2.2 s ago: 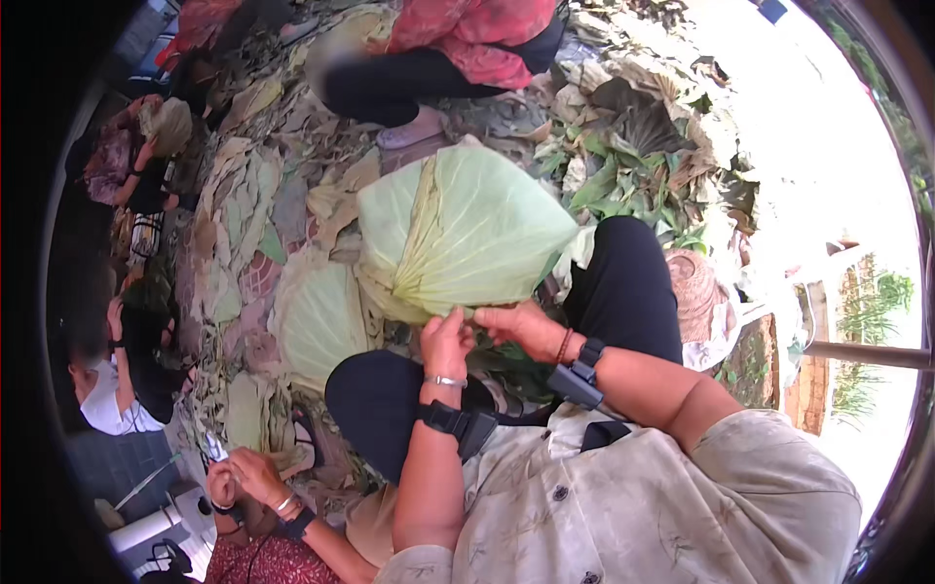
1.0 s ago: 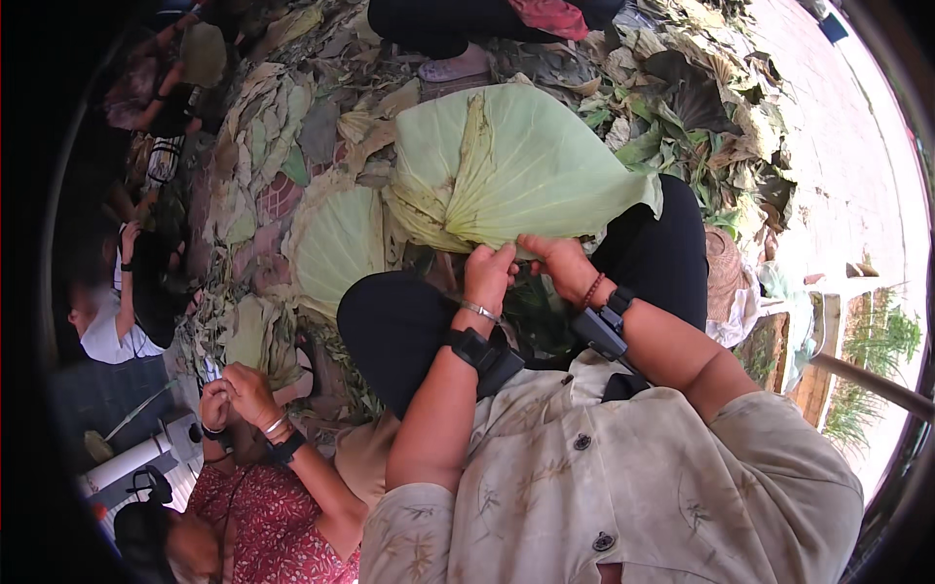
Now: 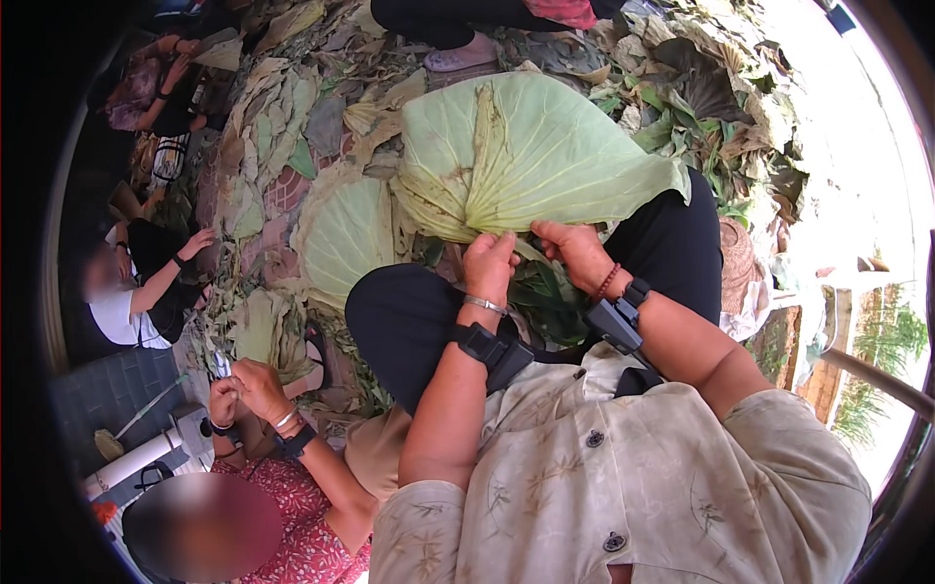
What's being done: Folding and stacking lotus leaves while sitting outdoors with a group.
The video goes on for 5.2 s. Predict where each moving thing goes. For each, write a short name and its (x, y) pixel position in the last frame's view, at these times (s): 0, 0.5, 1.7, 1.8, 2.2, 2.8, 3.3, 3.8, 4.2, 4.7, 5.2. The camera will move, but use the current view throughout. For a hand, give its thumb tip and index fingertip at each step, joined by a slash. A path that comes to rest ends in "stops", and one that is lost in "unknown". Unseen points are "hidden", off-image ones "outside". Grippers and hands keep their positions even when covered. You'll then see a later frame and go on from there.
large pale green lotus leaf: (519, 155) (518, 154) (520, 152) (523, 152) (527, 156) (492, 157) (489, 153) (492, 152) (486, 153) (495, 156) (501, 158)
left hand: (512, 231)/(510, 243) (500, 233)/(501, 242) (522, 255)/(523, 258) (475, 225)/(490, 230) (477, 220)/(479, 205) (513, 236)/(518, 231) (471, 222)/(466, 228) (486, 220)/(493, 226) (426, 222)/(422, 229) (504, 234)/(504, 232) (496, 229)/(494, 221)
right hand: (537, 224)/(540, 229) (538, 224)/(543, 231) (560, 208)/(560, 218) (561, 208)/(561, 217) (554, 217)/(554, 224) (534, 227)/(533, 234) (550, 219)/(553, 221) (551, 217)/(554, 221) (569, 196)/(570, 200) (560, 193)/(558, 201) (554, 198)/(549, 205)

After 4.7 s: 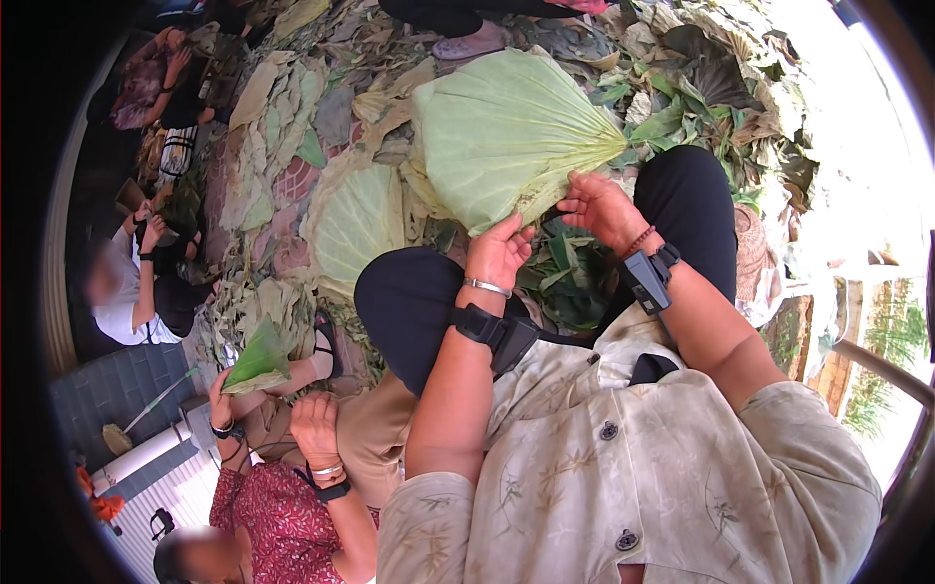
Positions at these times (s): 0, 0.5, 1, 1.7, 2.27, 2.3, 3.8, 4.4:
large pale green lotus leaf: (507, 137) (513, 140) (518, 144) (520, 146) (518, 143) (518, 142) (515, 128) (525, 132)
left hand: (517, 216)/(517, 214) (508, 210)/(506, 203) (515, 215)/(511, 208) (521, 214)/(522, 210) (514, 209)/(517, 206) (518, 210)/(520, 206) (532, 195)/(534, 195) (532, 196)/(530, 197)
right hand: (573, 174)/(571, 183) (567, 179)/(562, 186) (543, 221)/(540, 222) (537, 232)/(530, 222) (541, 230)/(533, 222) (545, 228)/(536, 219) (560, 213)/(551, 208) (569, 205)/(559, 198)

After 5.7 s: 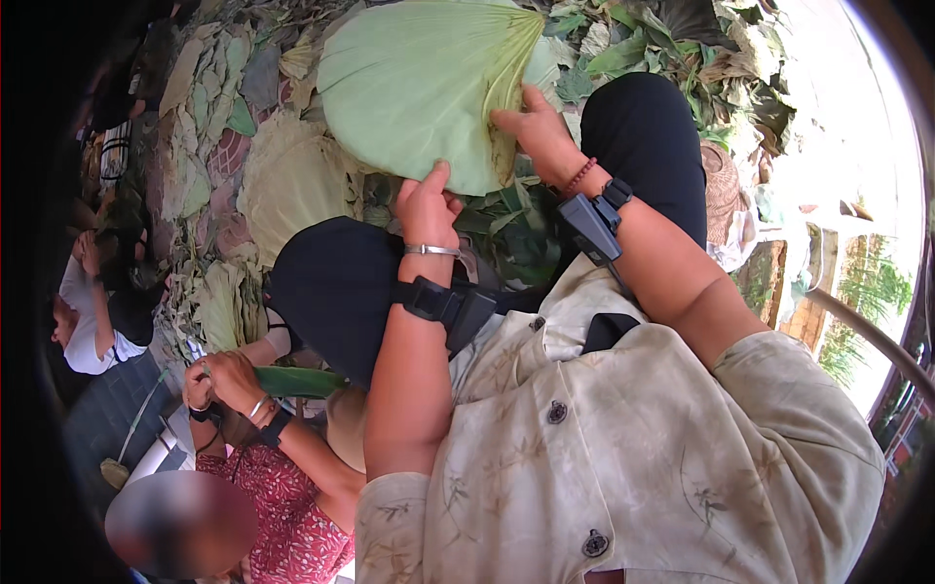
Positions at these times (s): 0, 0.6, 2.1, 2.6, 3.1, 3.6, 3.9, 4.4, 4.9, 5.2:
left hand: (443, 158)/(442, 159) (451, 159)/(451, 161) (457, 159)/(456, 170) (474, 158)/(471, 175) (466, 158)/(458, 174) (474, 161)/(475, 170) (469, 159)/(469, 167) (472, 162)/(475, 171) stops
right hand: (494, 113)/(500, 95) (489, 169)/(479, 174) (486, 162)/(482, 176) (492, 158)/(485, 166) (489, 159)/(486, 169) (489, 159)/(493, 162) (485, 163)/(495, 166) (484, 166)/(484, 172) stops

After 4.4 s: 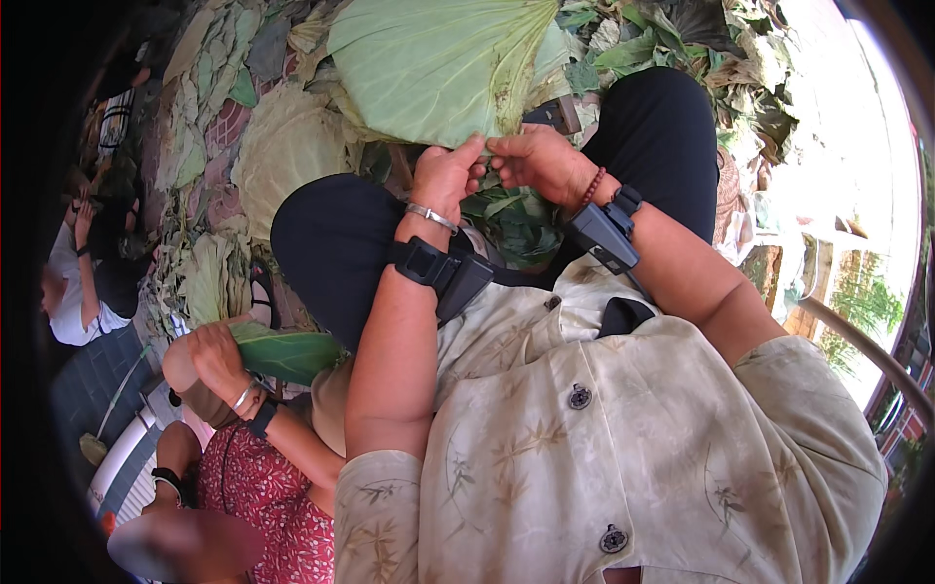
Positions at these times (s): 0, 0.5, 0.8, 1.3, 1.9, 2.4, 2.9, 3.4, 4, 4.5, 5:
left hand: (480, 137)/(482, 148) (483, 137)/(486, 151) (485, 138)/(487, 152) (483, 132)/(480, 138) (484, 130)/(485, 132) (483, 134)/(481, 135) (485, 131)/(480, 130) (479, 122)/(477, 122) (481, 128)/(477, 125) (483, 129)/(479, 126) (487, 128)/(485, 135)
right hand: (493, 142)/(492, 148) (495, 140)/(492, 150) (499, 139)/(497, 149) (497, 134)/(492, 148) (498, 133)/(490, 142) (500, 130)/(492, 136) (498, 124)/(488, 125) (500, 126)/(486, 125) (494, 137)/(481, 136) (494, 134)/(480, 131) (498, 131)/(488, 125)

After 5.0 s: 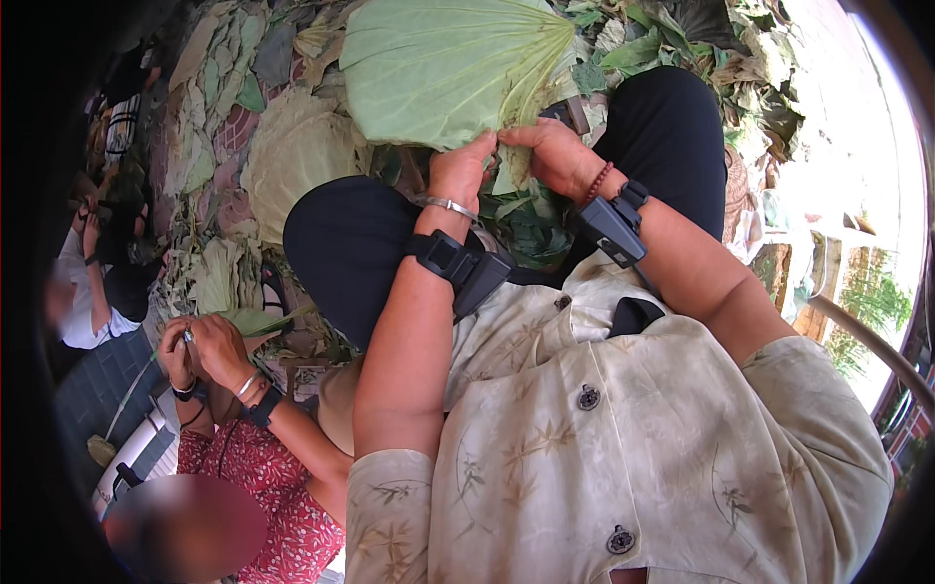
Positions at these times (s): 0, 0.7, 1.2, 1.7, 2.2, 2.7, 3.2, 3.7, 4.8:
left hand: (493, 130)/(491, 137) (490, 122)/(487, 127) (493, 127)/(490, 132) (489, 131)/(483, 132) (487, 128)/(480, 132) (486, 131)/(479, 130) (483, 130)/(477, 129) (477, 127)/(475, 126) (483, 125)/(473, 118)

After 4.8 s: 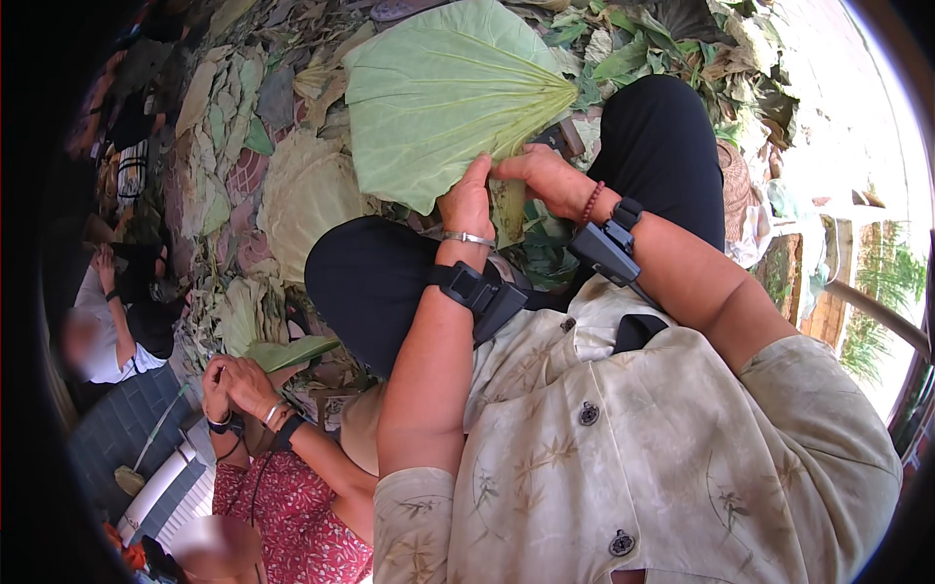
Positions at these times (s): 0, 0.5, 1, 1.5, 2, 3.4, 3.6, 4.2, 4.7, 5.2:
left hand: (483, 156)/(473, 149) (482, 155)/(475, 145) (484, 150)/(489, 146) (482, 152)/(480, 148) (486, 155)/(482, 149) (482, 151)/(482, 146) (489, 148)/(487, 144) (489, 147)/(492, 145) (489, 145)/(497, 148) (480, 146)/(488, 150)
right hand: (496, 169)/(488, 163) (500, 163)/(489, 160) (498, 167)/(487, 162) (498, 158)/(489, 156) (503, 159)/(491, 158) (502, 156)/(496, 162) (503, 157)/(498, 163) (505, 155)/(505, 168) stops

